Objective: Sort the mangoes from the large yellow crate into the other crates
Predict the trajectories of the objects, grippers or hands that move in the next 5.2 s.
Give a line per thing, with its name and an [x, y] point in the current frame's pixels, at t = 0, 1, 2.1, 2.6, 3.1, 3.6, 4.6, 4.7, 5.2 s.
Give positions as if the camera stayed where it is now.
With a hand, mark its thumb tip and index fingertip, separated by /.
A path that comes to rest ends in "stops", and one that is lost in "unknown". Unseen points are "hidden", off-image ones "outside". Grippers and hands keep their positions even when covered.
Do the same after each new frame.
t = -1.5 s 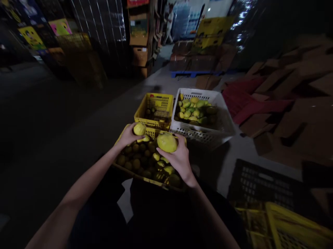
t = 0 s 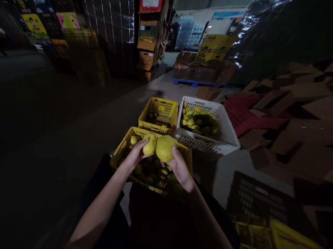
small yellow mango: [149, 144] [152, 143] [154, 144] [148, 149] [149, 150] [150, 143] [157, 147] [157, 147] [151, 145]
large yellow-green mango: [165, 149] [170, 145] [170, 145] [163, 151] [165, 154] [170, 148] [174, 150] [174, 151] [167, 153]
left hand: [149, 138]/[152, 139] [158, 153]/[150, 134] [151, 141]/[150, 139] [151, 141]/[152, 142] [146, 137]/[149, 143] [156, 144]/[148, 137] [161, 157]/[156, 137] [159, 154]/[154, 136] [144, 139]/[150, 138]
right hand: [171, 145]/[164, 145] [160, 152]/[177, 140] [177, 145]/[173, 143] [165, 150]/[163, 143] [167, 149]/[164, 145] [161, 152]/[173, 141] [163, 155]/[179, 142] [164, 155]/[179, 142] [173, 144]/[170, 144]

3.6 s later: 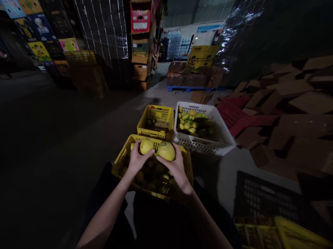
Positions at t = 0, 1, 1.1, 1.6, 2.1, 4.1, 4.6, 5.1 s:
small yellow mango: [147, 147] [151, 150] [151, 150] [147, 149] [146, 157] hidden [157, 123] [157, 123]
large yellow-green mango: [166, 151] [170, 153] [170, 153] [165, 157] [171, 160] [172, 159] [183, 144] [194, 128]
left hand: [153, 148]/[146, 143] [157, 160]/[152, 142] [156, 157]/[151, 141] [142, 145]/[148, 144] [142, 144]/[153, 147] [141, 145]/[143, 142] [129, 152]/[131, 149] [128, 156]/[131, 154]
right hand: [157, 155]/[168, 144] [160, 158]/[173, 145] [161, 158]/[173, 145] [170, 148]/[166, 148] [177, 149]/[167, 149] [178, 151]/[177, 153] unknown

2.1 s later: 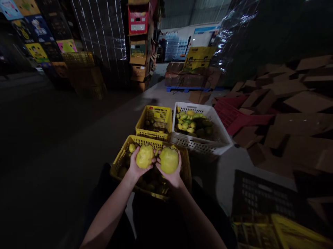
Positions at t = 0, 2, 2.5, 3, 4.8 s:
small yellow mango: [145, 157] hidden [156, 123] stops
large yellow-green mango: [169, 160] [170, 159] [181, 143] [191, 127] hidden
left hand: [140, 144]/[151, 147] [139, 145]/[141, 142] [128, 152]/[129, 150] [126, 156]/[129, 154] [138, 165]/[132, 156]
right hand: [175, 148]/[164, 149] [175, 151]/[174, 153] unknown

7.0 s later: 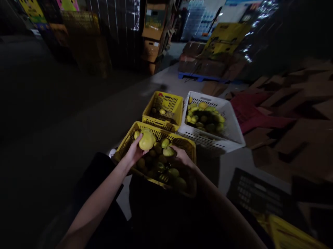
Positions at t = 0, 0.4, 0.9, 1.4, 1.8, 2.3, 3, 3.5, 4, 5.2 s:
large yellow mango: [147, 141] [160, 141] [166, 136] [162, 136] [156, 141] [153, 148] [159, 150] [178, 147] [169, 155] [175, 149]
pale green mango: [169, 151] [181, 145] [185, 143] [183, 141] [177, 144] [171, 142] [151, 137] [161, 144] [154, 149] [153, 141]
left hand: [142, 134]/[148, 137] [158, 142]/[157, 136] [174, 142]/[165, 128] [162, 130]/[164, 130] [151, 132]/[156, 132] [148, 138]/[154, 138] [158, 139]/[152, 135] [169, 153]/[163, 133] [151, 134]/[154, 135] [150, 132]/[156, 133]
right hand: [168, 156]/[170, 148] [181, 152]/[187, 137] [183, 151]/[191, 137] [188, 145]/[186, 137] [185, 139]/[174, 138] [169, 142]/[171, 133] [150, 156]/[160, 140] [168, 150]/[176, 136] [161, 163]/[168, 146] [180, 140]/[176, 142]

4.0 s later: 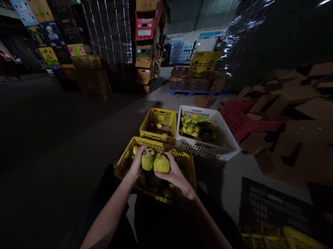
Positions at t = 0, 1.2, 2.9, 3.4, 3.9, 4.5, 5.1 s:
large yellow mango: [162, 165] [168, 159] [173, 158] [172, 162] [168, 158] [166, 155] [176, 167]
pale green mango: [148, 160] [148, 153] [154, 151] [150, 158] [148, 155] [147, 153] [151, 163]
left hand: [144, 146]/[147, 147] [144, 145]/[150, 145] [151, 144]/[156, 146] [149, 145]/[151, 147] [144, 149]/[147, 146] [143, 148]/[148, 145] [151, 150]/[154, 152]
right hand: [155, 172]/[160, 156] [172, 150]/[169, 153] [178, 148]/[172, 151] [177, 149]/[171, 154] [173, 149]/[168, 150] [172, 151]/[166, 147] [179, 155]/[174, 156]

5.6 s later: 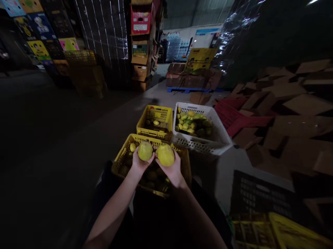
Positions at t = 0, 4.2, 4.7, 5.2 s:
green mango: hidden [144, 144] [166, 153] [194, 165]
left hand: [141, 146]/[148, 142] [120, 171]/[120, 168] unknown
right hand: [169, 146]/[164, 145] [144, 145]/[147, 144] unknown

